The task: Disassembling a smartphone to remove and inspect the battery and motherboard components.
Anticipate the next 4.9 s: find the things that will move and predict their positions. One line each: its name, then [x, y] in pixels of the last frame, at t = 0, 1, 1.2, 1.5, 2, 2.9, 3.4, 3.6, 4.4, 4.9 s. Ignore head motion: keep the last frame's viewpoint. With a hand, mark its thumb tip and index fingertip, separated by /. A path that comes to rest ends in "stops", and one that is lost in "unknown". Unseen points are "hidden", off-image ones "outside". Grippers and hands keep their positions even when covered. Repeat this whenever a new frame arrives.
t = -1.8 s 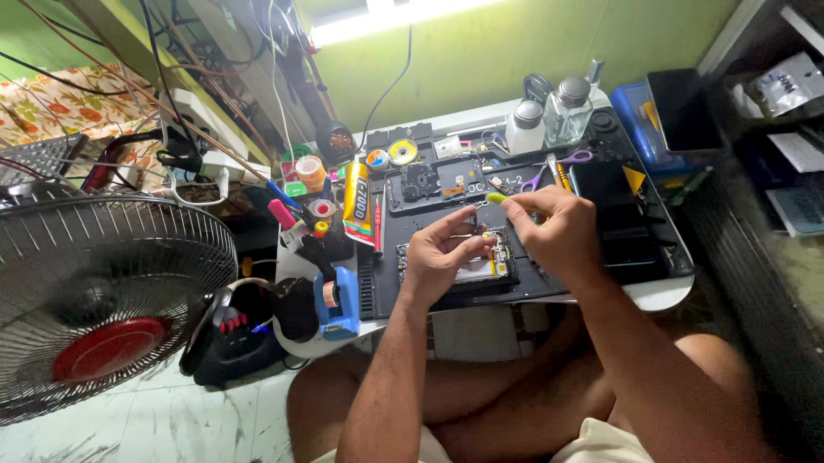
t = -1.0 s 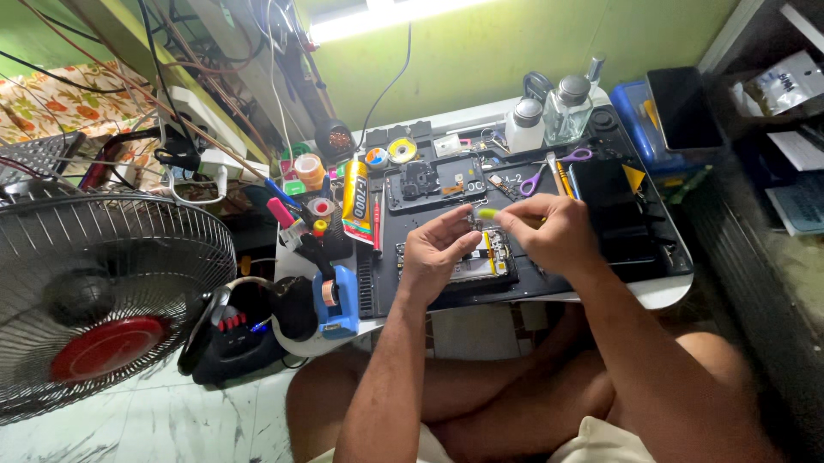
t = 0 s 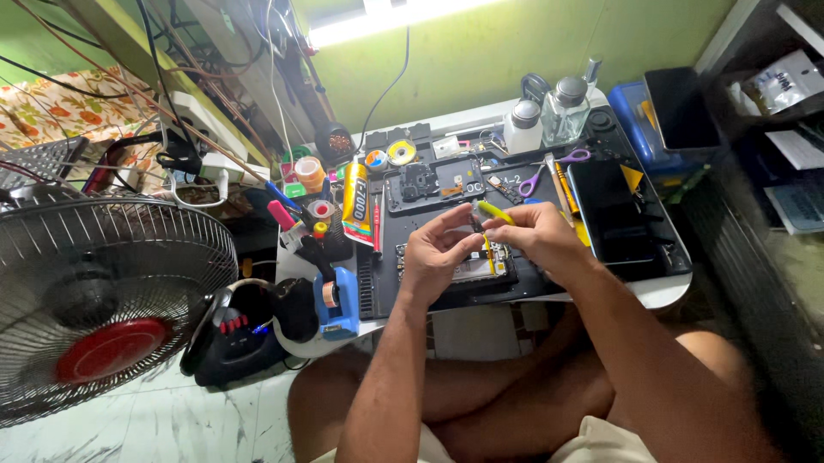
small phone circuit board: [475, 221] [465, 217] [469, 222] [470, 223] [472, 227] [472, 226] [474, 228] [473, 228] [468, 229] [465, 235]
left hand: [482, 237]/[469, 205] [473, 234]/[458, 199] [476, 237]/[462, 200] [477, 238]/[466, 203] [476, 240]/[467, 203] [476, 241]/[468, 204] [475, 242]/[469, 205] [476, 242]/[469, 205] [469, 239]/[466, 206] [465, 240]/[463, 205]
right hand: [496, 234]/[493, 233] [503, 206]/[488, 213] [495, 218]/[491, 220] [502, 214]/[499, 219] [501, 216]/[498, 221] [503, 211]/[501, 216] [503, 213]/[501, 219] [501, 216]/[499, 223] [507, 203]/[506, 210] [498, 212]/[497, 215]

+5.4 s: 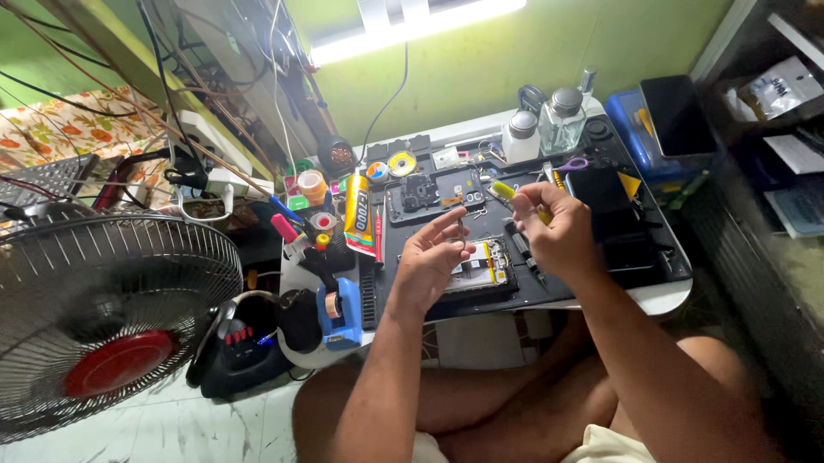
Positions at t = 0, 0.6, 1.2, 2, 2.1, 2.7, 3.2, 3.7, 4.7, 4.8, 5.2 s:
yellow-green cleaning brush: [523, 203] [496, 236] [512, 227] [502, 231] [502, 232] [504, 227] [501, 232] [503, 224] [499, 181] [507, 184] [526, 204]
small phone circuit board: [461, 231] [472, 240] [472, 238] [474, 233] [473, 235] [475, 231] [475, 237] [475, 232] [432, 205] [402, 203] [398, 218]
left hand: [460, 246]/[458, 209] [468, 237]/[469, 222] [459, 233]/[464, 226] [466, 227]/[472, 220] [466, 227]/[471, 219] [468, 225]/[472, 218] [467, 226]/[471, 218] [465, 225]/[471, 217] [417, 204]/[422, 191] [392, 204]/[393, 186] [393, 217]/[396, 205]
right hand: [517, 196]/[513, 204] [484, 229]/[482, 227] [488, 227]/[482, 214] [485, 230]/[478, 219] [487, 226]/[480, 215] [486, 228]/[479, 214] [490, 227]/[484, 216] [488, 224]/[481, 212] [494, 186]/[484, 163] [507, 190]/[497, 168] [522, 212]/[522, 196]

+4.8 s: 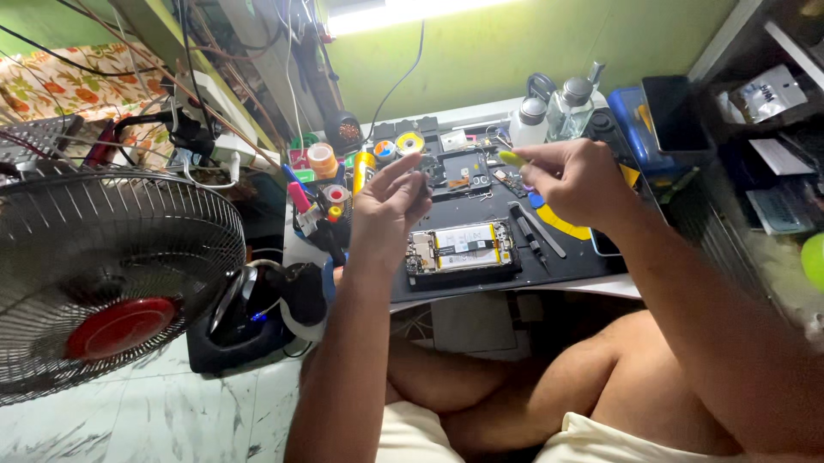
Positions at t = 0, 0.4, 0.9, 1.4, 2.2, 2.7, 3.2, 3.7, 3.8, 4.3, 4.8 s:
yellow-green cleaning brush: [528, 165] [535, 189] [534, 217] hidden hidden hidden hidden [550, 239] [550, 239] [550, 239] hidden
small phone circuit board: [425, 177] [418, 193] [445, 189] [451, 187] [456, 199] stops
left hand: [413, 178]/[413, 161] [409, 193]/[413, 181] [445, 198]/[445, 186] [458, 202]/[451, 185] [418, 236]/[428, 225] [433, 241]/[430, 225] [437, 250]/[445, 239] [469, 242]/[470, 226] [472, 241]/[473, 224] [474, 240]/[477, 226] [475, 242]/[479, 230]
right hand: [527, 171]/[518, 149] [531, 197]/[531, 181] [531, 195]/[526, 197] [515, 220]/[514, 207] [468, 200]/[459, 197] [468, 229]/[463, 223] [477, 220]/[473, 220] [503, 223]/[500, 224] [504, 224]/[499, 224] [505, 226]/[504, 222] [498, 221]/[500, 219]

